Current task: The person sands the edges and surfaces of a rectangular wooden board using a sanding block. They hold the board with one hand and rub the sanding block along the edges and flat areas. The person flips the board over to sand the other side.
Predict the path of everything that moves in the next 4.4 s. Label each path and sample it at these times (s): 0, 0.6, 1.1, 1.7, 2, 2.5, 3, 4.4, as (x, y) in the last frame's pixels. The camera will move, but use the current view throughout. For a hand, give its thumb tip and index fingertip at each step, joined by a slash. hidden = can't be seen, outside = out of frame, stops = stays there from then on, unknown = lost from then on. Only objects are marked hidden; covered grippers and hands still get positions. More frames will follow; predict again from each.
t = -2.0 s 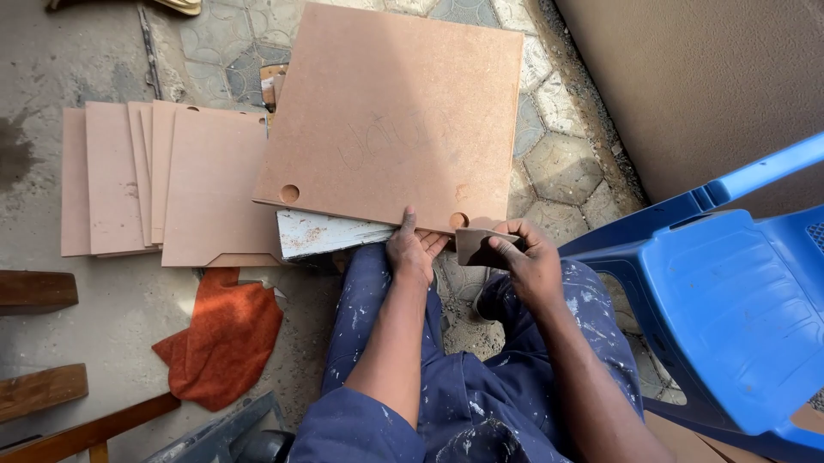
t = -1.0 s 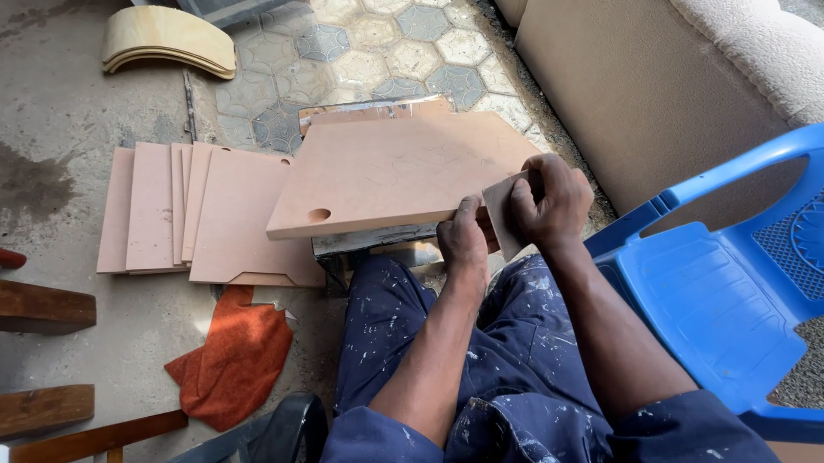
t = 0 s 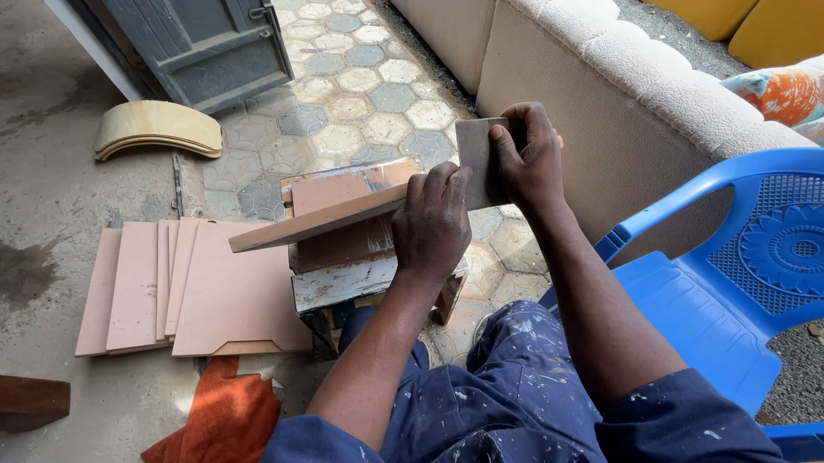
large rectangular MDF board: (384, 208) (361, 207) (351, 249) (339, 237) (367, 225) (378, 206) (377, 208) (370, 213)
brown sandpaper pad: (484, 162) (480, 149) (491, 183) (517, 158) (528, 202) (545, 168) (567, 130) (562, 111)
left hand: (455, 190)/(468, 170) (444, 175)/(427, 141) (454, 210)/(436, 209) (456, 185)/(427, 183) (480, 180)/(463, 160) (493, 152)/(478, 147) (501, 149)/(479, 143) (482, 121)/(470, 124)
right hand: (495, 128)/(505, 116) (495, 118)/(503, 110) (513, 151)/(521, 144) (549, 128)/(558, 124) (536, 173)/(559, 172) (522, 195)/(532, 152) (582, 150)/(558, 111) (508, 111)/(500, 113)

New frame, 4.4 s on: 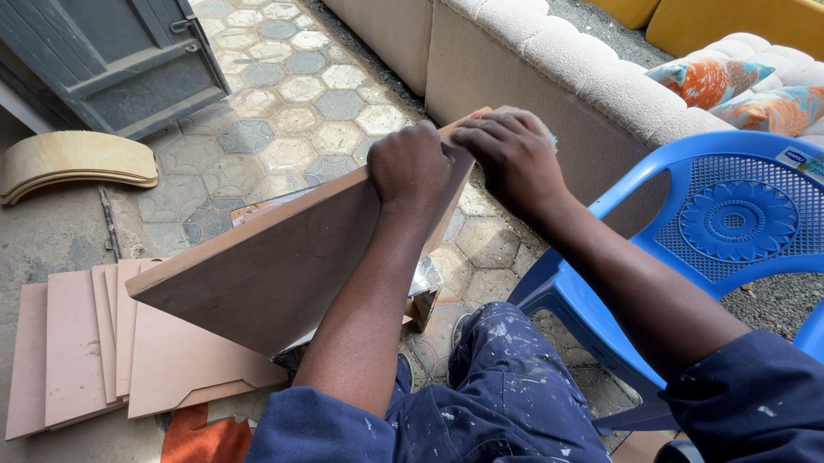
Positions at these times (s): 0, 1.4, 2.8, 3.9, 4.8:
large rectangular MDF board: (332, 251) (330, 244) (322, 248) (326, 243) (308, 242)
brown sandpaper pad: (515, 135) (524, 122) (522, 119) (519, 127) (522, 118)
left hand: (436, 145)/(424, 149) (436, 150)/(426, 151) (427, 149)/(423, 149) (426, 137)/(429, 144) (423, 146)/(433, 118)
right hand: (462, 138)/(454, 140) (530, 117)/(513, 108) (480, 113)/(514, 106) (466, 136)/(445, 134) (480, 124)/(461, 122)

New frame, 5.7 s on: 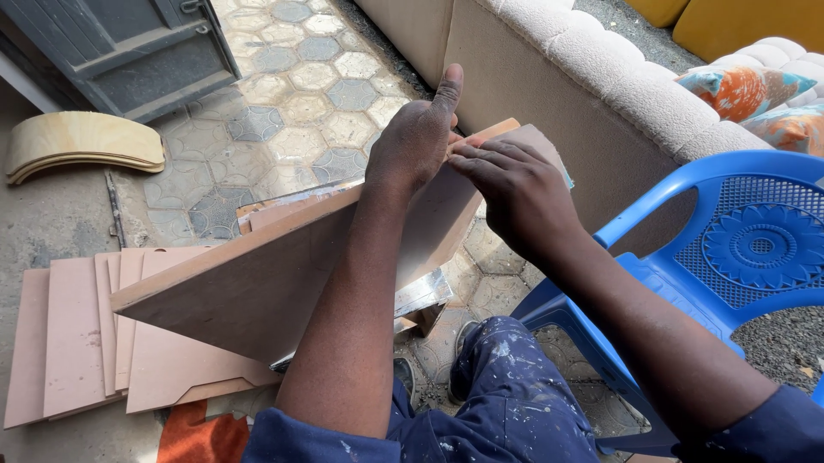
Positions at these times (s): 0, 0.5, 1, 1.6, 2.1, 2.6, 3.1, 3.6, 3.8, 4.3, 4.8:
large rectangular MDF board: (328, 257) (325, 256) (325, 255) (329, 254) (331, 258) (336, 258) (324, 239) (335, 240) (334, 237) (335, 238) (338, 245)
brown sandpaper pad: (530, 149) (516, 151) (529, 151) (530, 147) (515, 154) (511, 156) (474, 169) (529, 133) (543, 128) (564, 123) (568, 123)
left hand: (456, 65)/(459, 137) (448, 52)/(449, 120) (453, 49)/(452, 115) (461, 54)/(454, 125) (465, 70)/(455, 128) (475, 149)/(480, 149) (468, 113)/(467, 139) (456, 58)/(469, 119) (451, 53)/(465, 120) (450, 51)/(469, 123) (478, 97)/(451, 138)
right hand: (483, 171)/(446, 161) (444, 171)/(425, 168) (466, 176)/(440, 154) (477, 162)/(451, 152) (467, 179)/(437, 167) (494, 172)/(530, 118) (469, 177)/(499, 122) (480, 157)/(461, 139) (489, 146)/(469, 134) (495, 132)/(495, 127) (514, 126)/(499, 121)

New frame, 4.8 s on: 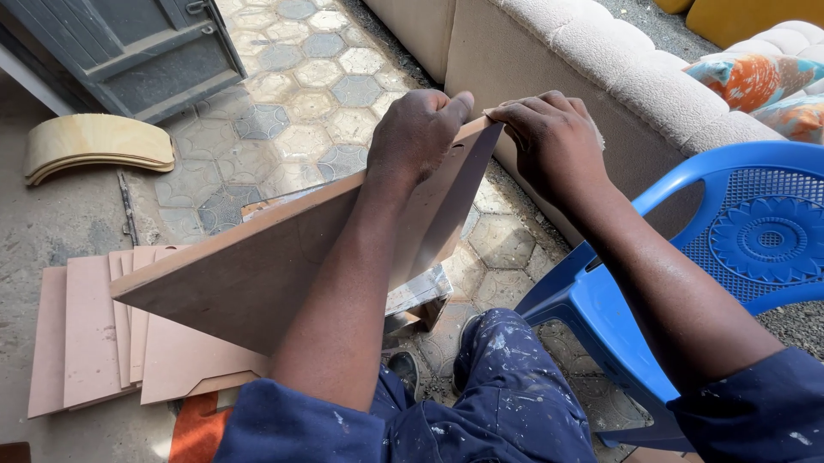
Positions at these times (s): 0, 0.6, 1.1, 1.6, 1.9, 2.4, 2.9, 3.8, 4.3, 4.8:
large rectangular MDF board: (332, 242) (318, 258) (317, 256) (322, 255) (319, 254) (320, 258) (315, 262) (316, 259) (322, 263) (327, 258)
brown sandpaper pad: (560, 118) (507, 141) (507, 127) (499, 136) (475, 142) (467, 145) (522, 126) (539, 186) (473, 133) (474, 141)
left hand: (466, 95)/(441, 135) (432, 175)/(388, 173) (425, 172)/(385, 167) (415, 170)/(392, 166) (401, 160)/(386, 162) (406, 165)/(391, 169) (407, 180)/(380, 177) (396, 190)/(348, 194) (401, 189)/(370, 192) (403, 190)/(369, 190)
right hand: (506, 122)/(492, 117) (466, 134)/(496, 124) (463, 153)/(441, 138) (451, 158)/(423, 158) (434, 167)/(402, 168) (432, 168)/(391, 169) (490, 137)/(463, 130) (493, 189)/(474, 185) (459, 148)/(429, 135) (455, 152)/(421, 148)

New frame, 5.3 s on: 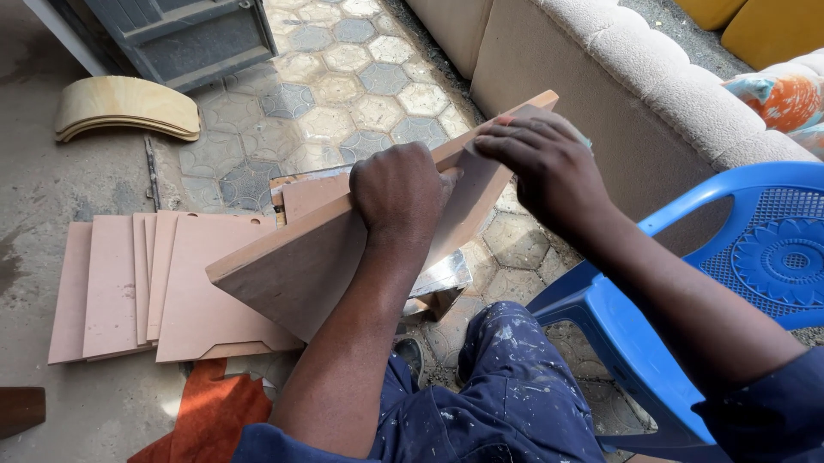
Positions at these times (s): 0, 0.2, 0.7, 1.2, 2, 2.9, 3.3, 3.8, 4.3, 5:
brown sandpaper pad: (530, 131) (535, 129) (521, 150) (502, 156) (481, 139) (520, 81) (508, 101) (526, 95) (525, 95) (556, 78)
left hand: (438, 169)/(417, 176) (437, 171)/(410, 170) (457, 167)/(414, 162) (469, 183)/(474, 125) (451, 124)/(451, 104) (463, 166)/(426, 162) (436, 161)/(429, 160) (439, 164)/(438, 164) stops
right hand: (508, 146)/(474, 145) (492, 150)/(466, 158) (516, 143)/(508, 118) (529, 131)/(520, 130) (481, 170)/(485, 151) (536, 112)/(510, 108) (518, 124)/(496, 117) (499, 126)/(481, 134) (524, 128)/(490, 137) (567, 114)/(528, 114)

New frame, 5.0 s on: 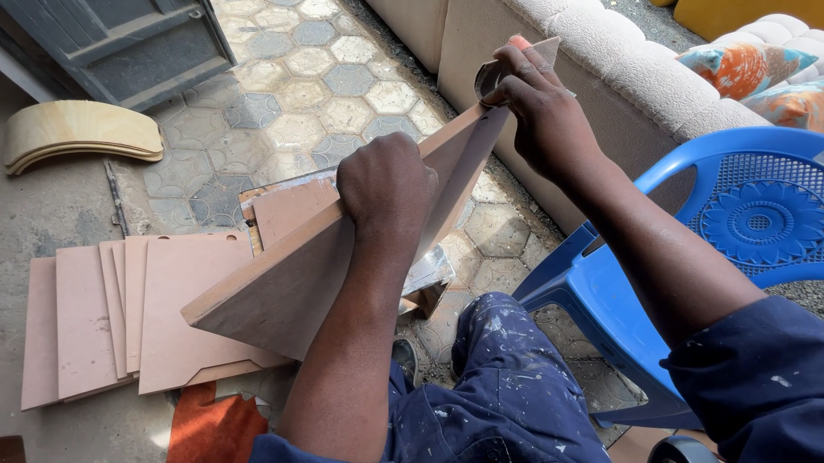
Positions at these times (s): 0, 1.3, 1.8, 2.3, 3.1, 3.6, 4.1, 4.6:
brown sandpaper pad: (515, 69) (492, 87) (521, 72) (474, 95) (520, 77) (474, 102) (501, 92) (512, 70)
left hand: (408, 169)/(408, 170) (443, 167)/(401, 163) (420, 159)/(397, 160) (426, 161)/(395, 162) (433, 165)/(408, 165) (421, 158)/(400, 164) (427, 164)/(402, 163) (427, 166)/(399, 160)
right hand: (530, 105)/(491, 108) (511, 123)/(470, 130) (518, 97)/(494, 92) (485, 119)/(452, 123) (505, 103)/(480, 92) (486, 135)/(444, 134) (493, 121)/(461, 114) (517, 98)/(490, 90)

